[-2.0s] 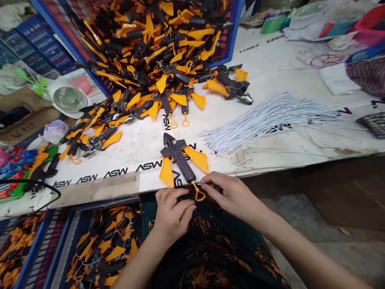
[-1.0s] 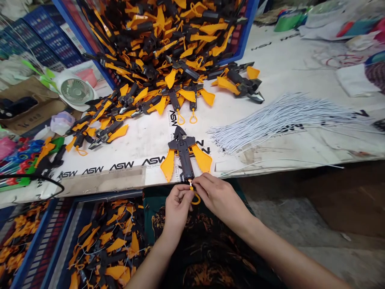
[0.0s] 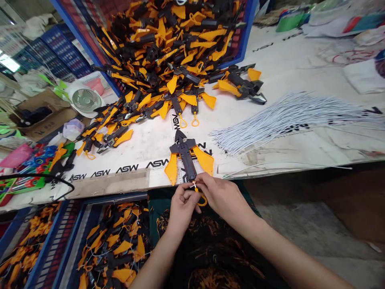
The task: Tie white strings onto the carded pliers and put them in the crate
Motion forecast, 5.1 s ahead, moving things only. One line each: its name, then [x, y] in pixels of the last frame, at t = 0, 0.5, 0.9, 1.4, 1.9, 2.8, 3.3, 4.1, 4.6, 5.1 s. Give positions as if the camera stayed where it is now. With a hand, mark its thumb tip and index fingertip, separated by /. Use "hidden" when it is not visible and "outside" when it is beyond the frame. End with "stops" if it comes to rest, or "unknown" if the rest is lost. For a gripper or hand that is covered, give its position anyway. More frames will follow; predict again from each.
white string: [194, 185] [183, 187] [159, 189] [173, 185] [171, 183] [155, 190] [167, 169] [171, 168] stops
left hand: [201, 192]/[195, 188] [174, 186]/[176, 192] [153, 186]/[157, 192] [169, 185]/[170, 181] [170, 184]/[170, 181] [144, 195]/[146, 200] [166, 169]/[168, 168] [169, 162]/[170, 172] [170, 167]/[172, 168] [168, 169]/[171, 169]
right hand: [201, 184]/[199, 184] [194, 185]/[187, 180] [166, 188]/[162, 190] [180, 175]/[182, 177] [176, 176]/[178, 179] [168, 187]/[160, 178] [165, 172]/[167, 171] [175, 166]/[172, 171] [172, 165]/[177, 170] [170, 168]/[175, 174]

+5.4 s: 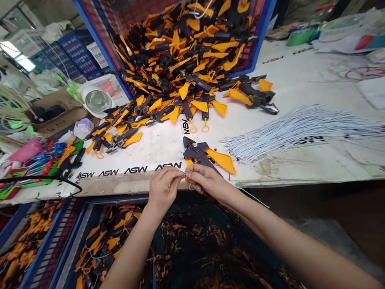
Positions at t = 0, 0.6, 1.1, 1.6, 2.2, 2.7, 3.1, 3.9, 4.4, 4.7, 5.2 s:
black and orange pliers: [200, 157] [199, 158] [199, 158] [203, 156] [194, 154] stops
white string: [185, 174] [182, 182] [184, 182] [184, 194] [241, 176] [206, 164] [196, 182] [196, 185] [196, 183] [219, 170] [250, 159]
left hand: [181, 175]/[184, 176] [182, 179]/[179, 183] [182, 182]/[184, 178] [173, 182]/[172, 172] [212, 183]/[212, 177] [209, 159]/[210, 162] [206, 162]/[204, 166] [212, 166]/[208, 171] [212, 167]/[207, 171] [219, 167]/[215, 171] [214, 166]/[215, 170]
right hand: [183, 172]/[187, 179] [185, 180]/[186, 185] [186, 179]/[188, 185] [221, 184]/[214, 180] [271, 173]/[260, 171] [194, 185]/[186, 184] [225, 204]/[211, 194] [241, 189]/[228, 184] [239, 188]/[227, 184] [231, 178]/[224, 170] [302, 134]/[295, 139]

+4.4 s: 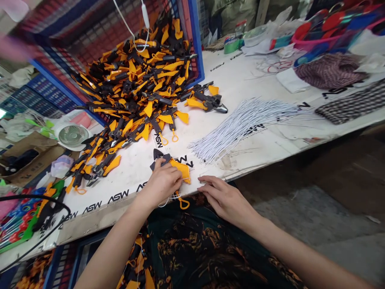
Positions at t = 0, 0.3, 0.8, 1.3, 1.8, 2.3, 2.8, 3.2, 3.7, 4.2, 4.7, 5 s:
white string: [171, 198] [190, 179] [210, 163] [179, 181] [174, 181] [180, 187] [175, 183] [177, 188] [173, 184] [173, 191] [172, 189] [171, 196]
left hand: [182, 178]/[180, 183] [188, 177]/[187, 181] [185, 176]/[188, 179] [177, 178]/[179, 178] [172, 183]/[177, 182] [177, 185]/[178, 187] [176, 181]/[172, 186] [175, 188]/[175, 190] [170, 185]/[173, 187] [169, 190]/[169, 192] [172, 190]/[171, 190] [165, 201]/[166, 207]
right hand: [209, 192]/[199, 190] [200, 184]/[194, 178] [238, 134]/[236, 138] [182, 178]/[182, 179] [177, 183]/[177, 184] [176, 184]/[181, 188] [177, 181]/[174, 184] [176, 189]/[179, 193] [174, 185]/[177, 189] [173, 190]/[176, 194] [171, 188]/[176, 194] [177, 193]/[180, 198]

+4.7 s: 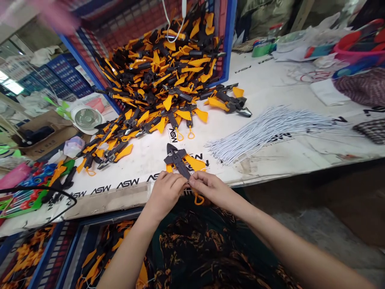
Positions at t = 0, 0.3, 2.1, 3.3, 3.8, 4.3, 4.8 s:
black and orange pliers: [231, 102] [231, 102] [231, 102] hidden [188, 147] [178, 157] [179, 156]
black and orange pliers: [172, 118] [172, 118] [172, 118] [106, 148] [102, 170] [100, 175] [100, 175]
left hand: [187, 183]/[186, 183] [180, 192]/[180, 198] [178, 145]/[175, 136] [113, 169]/[116, 165] [99, 185]/[104, 186] [163, 172]/[163, 164] [185, 178]/[177, 169]
right hand: [188, 180]/[192, 187] [193, 187]/[195, 192] [259, 95]/[254, 99] unknown

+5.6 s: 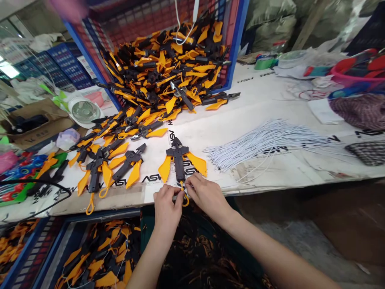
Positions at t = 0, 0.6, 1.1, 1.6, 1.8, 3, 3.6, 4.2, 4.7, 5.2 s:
white string: [185, 185] [188, 190] [188, 192] [187, 191] [187, 190] [174, 188] [167, 185] [170, 186] [166, 185] [155, 194]
left hand: [181, 192]/[183, 194] [185, 194]/[186, 196] [185, 194]/[186, 195] [183, 191]/[184, 189] [184, 192]/[185, 189] [163, 190]/[164, 195] [160, 190]/[163, 193] [168, 187]/[169, 185] [162, 189]/[163, 193] [152, 196]/[152, 200]
right hand: [188, 184]/[188, 187] [191, 187]/[191, 189] [191, 188]/[191, 191] [190, 187]/[191, 189] [190, 188]/[190, 190] [190, 187]/[185, 184] [174, 181]/[173, 184] [173, 182]/[174, 182] [172, 185]/[169, 181] [162, 193]/[157, 190]

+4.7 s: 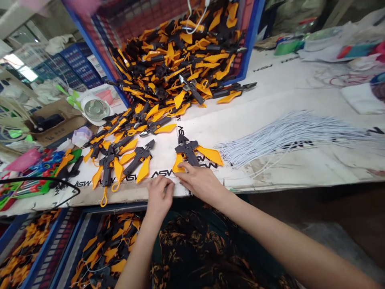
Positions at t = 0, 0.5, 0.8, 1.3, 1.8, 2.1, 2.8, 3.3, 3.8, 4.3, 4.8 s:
white string: [175, 180] [165, 188] [174, 184] [178, 187] [175, 184] [177, 185] [182, 190] [182, 184] [181, 184] [176, 190] [181, 186]
left hand: [171, 184]/[173, 188] [161, 190]/[161, 194] [170, 184]/[172, 183] [173, 188]/[177, 188] [172, 183]/[171, 187] [175, 186]/[177, 189] [178, 187]/[179, 190] [179, 184]/[181, 186] [176, 186]/[181, 185] [172, 187]/[174, 191] [179, 187]/[179, 188]
right hand: [181, 180]/[178, 176] [171, 187]/[166, 184] [174, 185]/[175, 185] [175, 186]/[179, 189] [177, 181]/[179, 183] [177, 184]/[178, 185] [181, 186]/[183, 192] [183, 183]/[185, 185] [179, 183]/[182, 188] [178, 186]/[182, 193] [182, 182]/[183, 188]

